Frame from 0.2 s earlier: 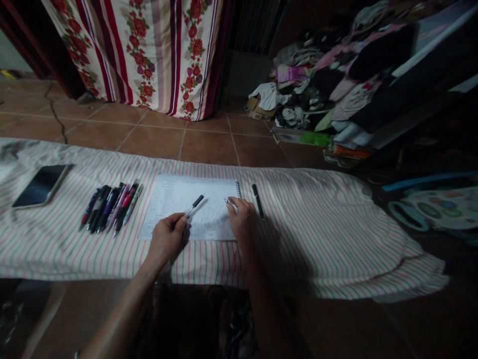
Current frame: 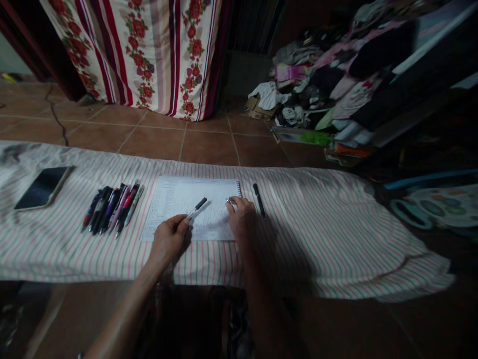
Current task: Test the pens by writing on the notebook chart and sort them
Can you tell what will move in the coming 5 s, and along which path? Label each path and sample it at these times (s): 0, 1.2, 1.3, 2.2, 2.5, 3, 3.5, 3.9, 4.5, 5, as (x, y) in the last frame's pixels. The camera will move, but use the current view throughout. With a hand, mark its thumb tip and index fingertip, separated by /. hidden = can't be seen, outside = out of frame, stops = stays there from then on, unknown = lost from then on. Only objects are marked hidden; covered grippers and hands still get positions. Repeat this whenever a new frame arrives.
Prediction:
small silver pen tip: (228, 201) (230, 199) (230, 199) (223, 202) (222, 201) (222, 202) (221, 203) (221, 204) (218, 205) (216, 206)
right hand: (228, 203)/(228, 201) (232, 199)/(231, 195) (232, 200)/(230, 196) (227, 201)/(223, 196) (226, 202)/(222, 197) (226, 201)/(224, 197) (226, 201)/(223, 198) (224, 201)/(222, 198) (221, 203)/(219, 200) (218, 205)/(217, 201)

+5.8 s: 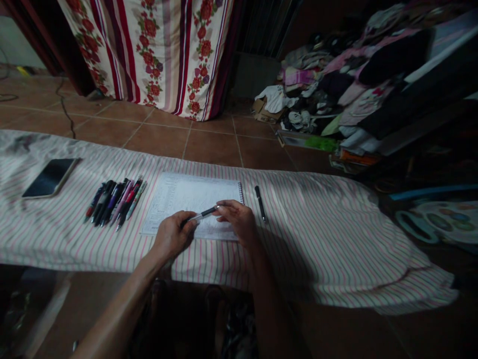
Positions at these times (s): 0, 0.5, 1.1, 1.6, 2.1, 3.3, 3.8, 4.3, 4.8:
right hand: (219, 207)/(218, 205) (217, 209)/(216, 206) (214, 211)/(214, 206) (211, 213)/(212, 210) (212, 212)/(212, 209) (213, 213)/(212, 211) (213, 213)/(211, 210) (214, 216)/(211, 214) (214, 217)/(210, 217)

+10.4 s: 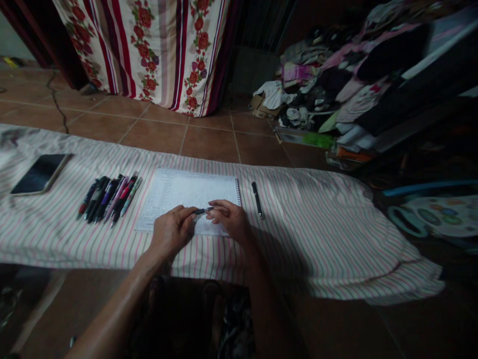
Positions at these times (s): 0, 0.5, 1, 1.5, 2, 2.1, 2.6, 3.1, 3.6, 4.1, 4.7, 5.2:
right hand: (210, 212)/(209, 206) (211, 212)/(209, 206) (212, 212)/(210, 209) (211, 213)/(209, 209) (211, 213)/(208, 208) (210, 214)/(208, 206) (212, 214)/(209, 211) (210, 215)/(207, 212) (209, 218)/(207, 215) (210, 219)/(207, 219) (210, 215)/(207, 219) (207, 217)/(204, 214)

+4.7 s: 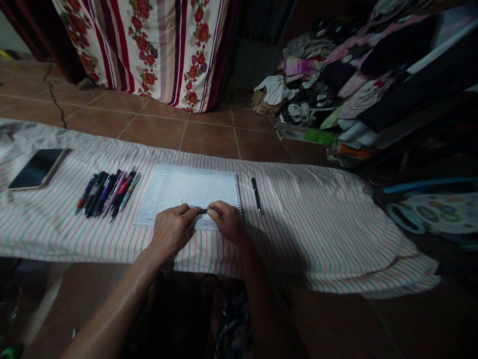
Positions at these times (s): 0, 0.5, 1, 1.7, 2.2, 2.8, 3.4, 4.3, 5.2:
clear pen with black grip: (193, 212) (190, 210) (189, 211) (189, 210) (189, 210) (190, 210) (190, 211) (190, 210) (190, 202)
left hand: (197, 218)/(200, 209) (194, 213)/(195, 211) (192, 214)/(195, 211) (194, 213)/(195, 211) (194, 212)/(193, 211) (194, 213)/(195, 211) (194, 213)/(194, 212) (195, 212)/(195, 211) (194, 205)/(194, 198)
right hand: (209, 210)/(206, 214) (206, 212)/(204, 209) (205, 211)/(202, 213) (205, 207)/(201, 205) (206, 211)/(203, 207) (208, 207)/(205, 213) (208, 211)/(204, 210) (208, 209)/(205, 207) (207, 202)/(204, 200)

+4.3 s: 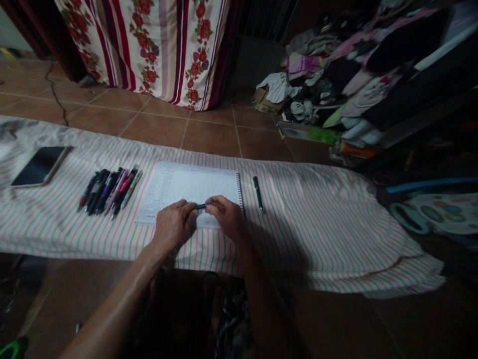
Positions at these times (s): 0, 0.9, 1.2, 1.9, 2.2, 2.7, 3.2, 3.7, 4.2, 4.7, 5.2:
left hand: (197, 210)/(196, 210) (195, 203)/(195, 196) (195, 202)/(194, 198) (194, 203)/(193, 200) (197, 203)/(194, 199) (195, 205)/(193, 202) (195, 205)/(192, 202) (194, 205)/(195, 206) (195, 205)/(195, 205) (197, 205)/(198, 202) (196, 207)/(199, 204)
right hand: (209, 207)/(206, 205) (209, 201)/(205, 198) (209, 201)/(206, 198) (208, 201)/(205, 198) (209, 200)/(207, 197) (207, 205)/(206, 202) (207, 205)/(205, 202) (206, 202)/(205, 198) (206, 202)/(202, 198) (208, 197)/(205, 195) (203, 199)/(202, 192)

